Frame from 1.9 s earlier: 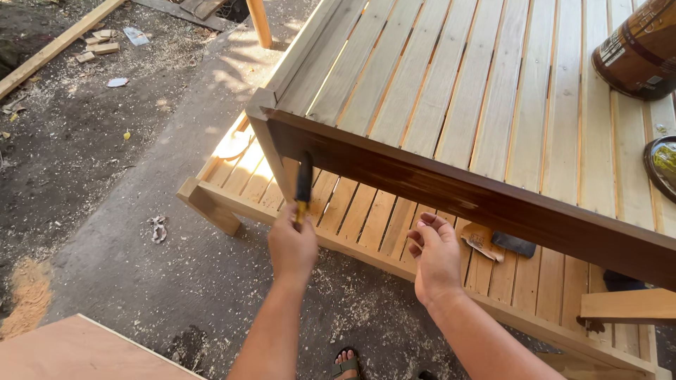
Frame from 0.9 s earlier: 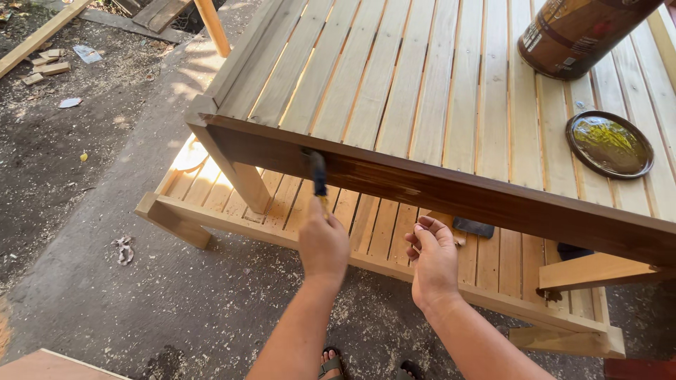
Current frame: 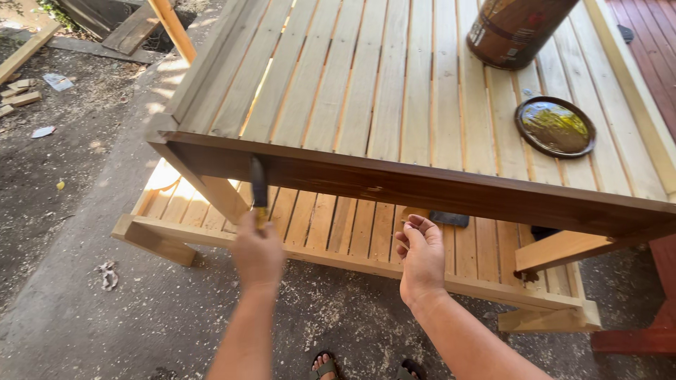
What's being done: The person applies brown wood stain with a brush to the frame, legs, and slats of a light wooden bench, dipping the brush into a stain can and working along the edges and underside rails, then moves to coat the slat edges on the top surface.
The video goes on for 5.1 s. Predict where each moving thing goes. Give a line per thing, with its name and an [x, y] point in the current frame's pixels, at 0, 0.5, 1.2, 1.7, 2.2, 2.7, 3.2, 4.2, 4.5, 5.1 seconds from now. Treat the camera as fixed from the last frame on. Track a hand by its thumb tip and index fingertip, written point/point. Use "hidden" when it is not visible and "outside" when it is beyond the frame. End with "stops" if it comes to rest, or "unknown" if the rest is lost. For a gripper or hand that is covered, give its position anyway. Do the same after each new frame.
paintbrush with black and yellow handle: [260, 198] [446, 223] [254, 199] [414, 222] [261, 216] [404, 235] [401, 224] [257, 225] [286, 211] [214, 188]
left hand: [268, 222]/[262, 213] [433, 250]/[431, 233] [262, 219]/[257, 217] [405, 250]/[403, 241] [266, 233]/[260, 222] [411, 259]/[402, 239] [385, 242]/[388, 236] [261, 252]/[256, 236] [294, 236]/[286, 224] [230, 203]/[219, 198]
right hand: [409, 227]/[411, 221] [453, 237]/[455, 230] [451, 243]/[454, 236] [443, 245]/[446, 238] [445, 247]/[448, 241] [479, 256]/[482, 249] [475, 250]/[479, 243] [380, 229]/[382, 221] [379, 229]/[380, 223] [383, 233]/[385, 228]

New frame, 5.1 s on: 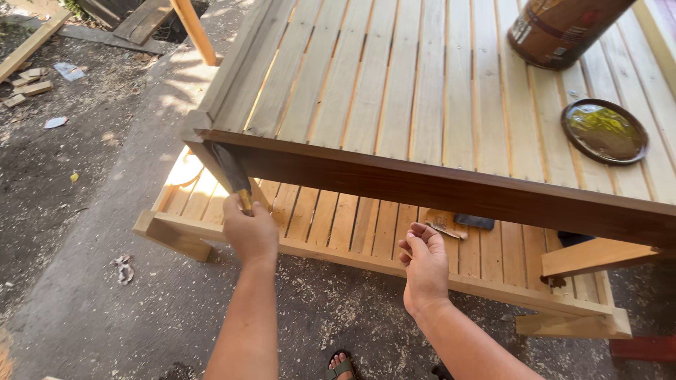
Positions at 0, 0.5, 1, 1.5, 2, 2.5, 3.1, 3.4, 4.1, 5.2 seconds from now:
paintbrush with black and yellow handle: [239, 185] [401, 207] [591, 238] [638, 247] [394, 229] [485, 231] [626, 259] [550, 246] [577, 270] [414, 230]
left hand: [255, 201]/[243, 195] [418, 232]/[399, 217] [610, 274]/[589, 254] [622, 277]/[614, 257] [397, 254]/[385, 243] [509, 264]/[489, 250] [619, 291]/[609, 279] [545, 273]/[539, 260] [576, 299]/[566, 285] [407, 254]/[402, 240]
right hand: [412, 235]/[413, 229] [504, 254]/[505, 247] [656, 307]/[658, 298] outside [583, 282]/[582, 274] [604, 299]/[602, 292] [653, 322]/[653, 314] [638, 313]/[638, 304] [647, 326]/[645, 319] [557, 287]/[556, 279]

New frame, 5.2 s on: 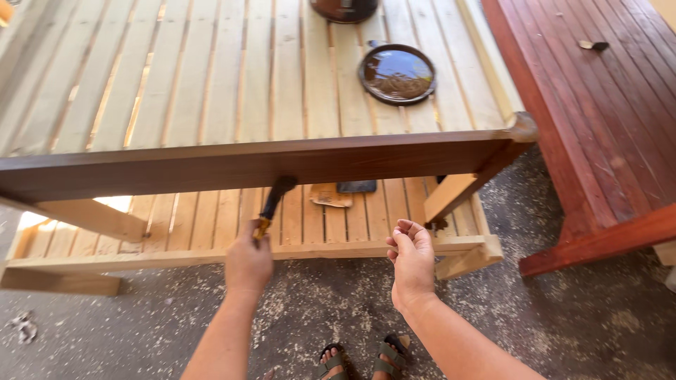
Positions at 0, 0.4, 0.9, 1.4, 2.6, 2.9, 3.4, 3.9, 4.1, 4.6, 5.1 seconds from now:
paintbrush with black and yellow handle: [269, 210] [146, 234] [217, 210] [375, 199] [239, 203] [80, 229] [49, 222] [208, 210] [274, 205] [167, 234] [329, 196]
left hand: [264, 235]/[261, 223] [161, 249]/[152, 245] [236, 227]/[231, 222] [386, 222]/[380, 216] [237, 230]/[231, 213] [97, 246]/[85, 241] [68, 233]/[53, 231] [228, 227]/[224, 222] [291, 233]/[276, 219] [182, 253]/[174, 248] [349, 219]/[339, 216]
right hand: [399, 232]/[399, 224] [371, 238]/[372, 230] [389, 235]/[391, 228] [454, 233]/[454, 226] [358, 223]/[358, 216] [318, 227]/[318, 220] [337, 224]/[337, 217] [350, 228]/[351, 222] [360, 229]/[361, 223] [339, 228]/[337, 222] [416, 225]/[416, 219]

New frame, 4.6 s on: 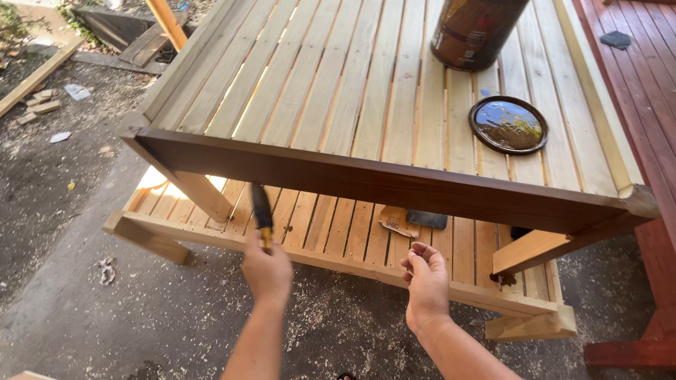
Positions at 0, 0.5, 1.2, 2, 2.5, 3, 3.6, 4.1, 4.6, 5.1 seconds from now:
paintbrush with black and yellow handle: [264, 221] [411, 222] [556, 226] [540, 172] [633, 240] [547, 189] [476, 268] [471, 254] [496, 235] [486, 227]
left hand: [273, 240]/[266, 234] [426, 248]/[416, 243] [571, 225]/[564, 223] [531, 174]/[533, 171] [640, 255]/[639, 242] [541, 189]/[539, 188] [451, 258]/[461, 265] [451, 243]/[460, 253] [486, 225]/[490, 229] [482, 217]/[483, 219]
right hand: [414, 254]/[413, 248] [493, 271]/[494, 265] [611, 309]/[611, 298] [602, 305]/[601, 295] [608, 316]/[606, 308] [605, 311]/[605, 303] [588, 317]/[587, 310] [576, 322]/[575, 317] [554, 297]/[553, 292] [545, 274]/[555, 270]

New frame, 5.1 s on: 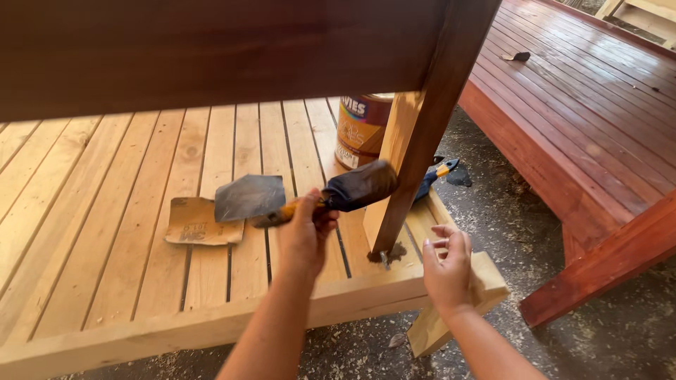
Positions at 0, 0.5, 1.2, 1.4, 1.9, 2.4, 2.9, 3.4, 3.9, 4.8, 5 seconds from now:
paintbrush with black and yellow handle: [325, 199] [333, 211] [343, 177] [326, 147] [327, 231] [336, 221] [452, 173] [428, 169] [395, 257] [403, 207] [403, 196]
left hand: [314, 187]/[318, 189] [334, 191]/[335, 206] [340, 162]/[340, 169] [310, 137]/[311, 141] [315, 222]/[314, 227] [328, 206]/[327, 209] [438, 204]/[468, 158] [435, 186]/[441, 163] [400, 282]/[407, 256] [400, 219]/[404, 212] [397, 217]/[408, 190]
right hand: [426, 240]/[434, 228] [423, 227]/[432, 212] [427, 234]/[432, 217] [427, 235]/[433, 218] [425, 237]/[431, 220] [424, 234]/[427, 216] [420, 222]/[437, 197] [443, 219]/[458, 199] [457, 233]/[473, 215] [449, 234]/[462, 216] [428, 231]/[439, 211]

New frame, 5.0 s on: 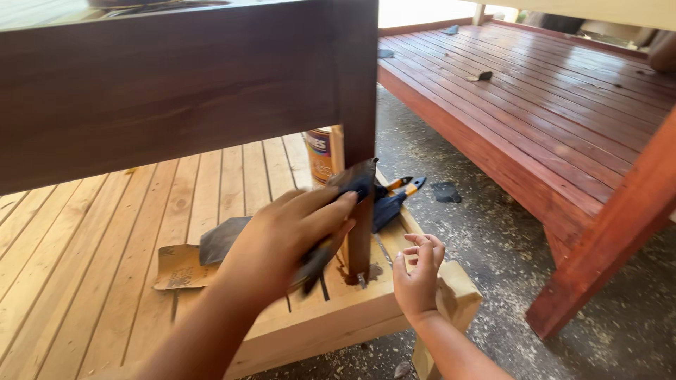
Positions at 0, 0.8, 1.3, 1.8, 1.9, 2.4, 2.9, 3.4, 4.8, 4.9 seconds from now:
paintbrush with black and yellow handle: [338, 216] [311, 238] [325, 239] [316, 252] [321, 253] [314, 265] [292, 193] [310, 187] [316, 183] [308, 190]
left hand: [335, 236]/[341, 210] [300, 222]/[304, 229] [319, 212]/[322, 227] [315, 240]/[319, 247] [318, 240]/[318, 246] [312, 252]/[317, 260] [282, 183]/[285, 185] [295, 182]/[294, 186] [297, 184]/[301, 186] [290, 186]/[291, 191]
right hand: [398, 249]/[405, 229] [406, 255]/[413, 237] [407, 256]/[414, 238] [407, 258]/[415, 239] [406, 258]/[414, 239] [406, 257]/[413, 238] [403, 255]/[411, 236] stops

